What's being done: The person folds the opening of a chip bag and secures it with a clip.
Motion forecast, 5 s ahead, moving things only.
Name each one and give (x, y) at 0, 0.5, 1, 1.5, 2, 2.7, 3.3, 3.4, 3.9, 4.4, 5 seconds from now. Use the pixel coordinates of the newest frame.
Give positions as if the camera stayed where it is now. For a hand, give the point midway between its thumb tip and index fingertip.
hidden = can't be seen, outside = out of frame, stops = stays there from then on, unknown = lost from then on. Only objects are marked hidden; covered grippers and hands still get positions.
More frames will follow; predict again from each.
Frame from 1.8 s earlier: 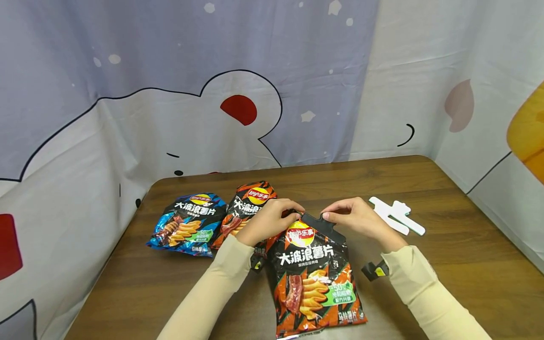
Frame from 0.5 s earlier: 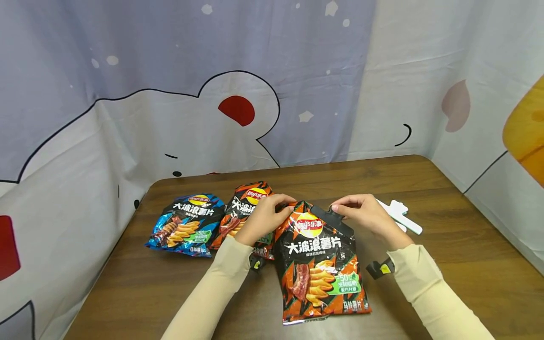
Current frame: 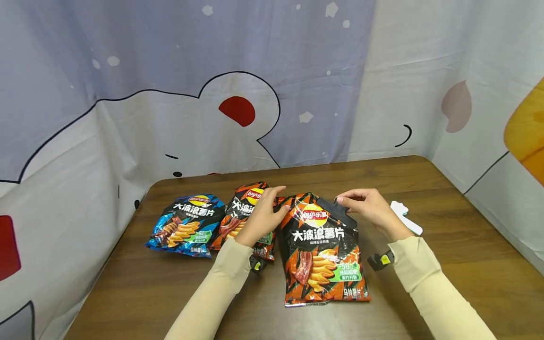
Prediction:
orange and black chip bag: (323, 250) (323, 240) (325, 236) (326, 235) (326, 236) (325, 238) stops
dark gray bag clip: (337, 212) (339, 204) (338, 200) (338, 202) (336, 204) (335, 208) stops
left hand: (289, 196) (288, 199) (292, 204) (298, 215) (300, 221) (302, 225) (301, 225) (300, 224) (290, 215) (271, 202) (253, 191)
right hand: (336, 198) (338, 191) (337, 188) (337, 189) (338, 196) (339, 200) (340, 201) (340, 201) (339, 196) (326, 191) (308, 195)

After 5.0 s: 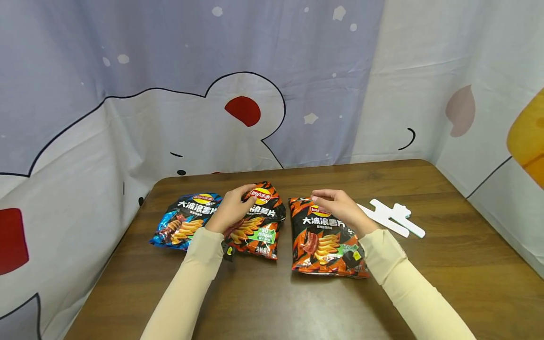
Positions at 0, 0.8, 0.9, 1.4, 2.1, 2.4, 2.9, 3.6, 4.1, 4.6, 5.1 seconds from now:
orange and black chip bag: (253, 221) (253, 221) (253, 221) (253, 221) (254, 220) (253, 221) (252, 224) (252, 228) (251, 230) (252, 232) (253, 236)
right hand: (311, 196) (294, 203) (293, 204) (289, 206) (283, 212) (282, 213) (282, 216) (283, 217) (284, 220) (285, 221) (286, 224)

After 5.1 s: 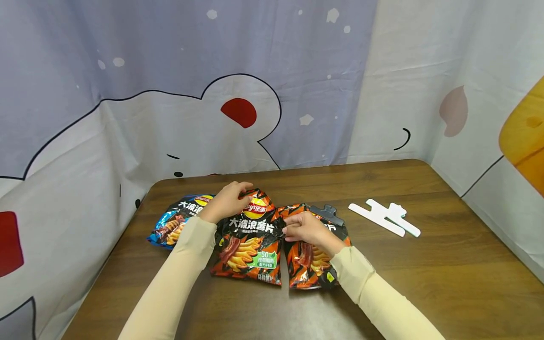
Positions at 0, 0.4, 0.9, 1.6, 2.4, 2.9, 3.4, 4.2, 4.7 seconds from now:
orange and black chip bag: (249, 237) (251, 241) (252, 246) (253, 255) (254, 267) (256, 270) stops
left hand: (253, 191) (253, 193) (253, 197) (252, 205) (251, 213) stops
right hand: (283, 225) (283, 228) (285, 230) (286, 239) stops

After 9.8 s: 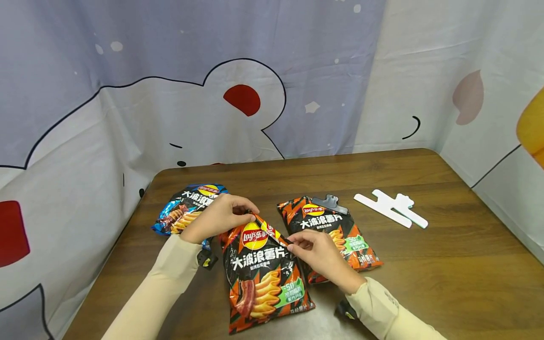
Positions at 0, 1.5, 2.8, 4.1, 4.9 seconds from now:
orange and black chip bag: (263, 272) (264, 276) (261, 273) (262, 260) (262, 261)
right hand: (287, 243) (287, 245) (286, 246) (286, 236) (315, 215)

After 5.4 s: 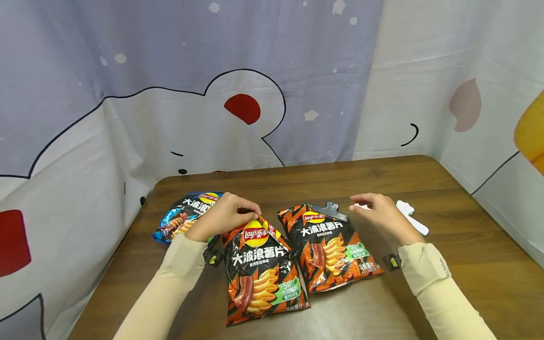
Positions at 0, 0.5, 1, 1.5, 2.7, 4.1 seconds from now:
right hand: (348, 202) (368, 197) (378, 199) (379, 203) stops

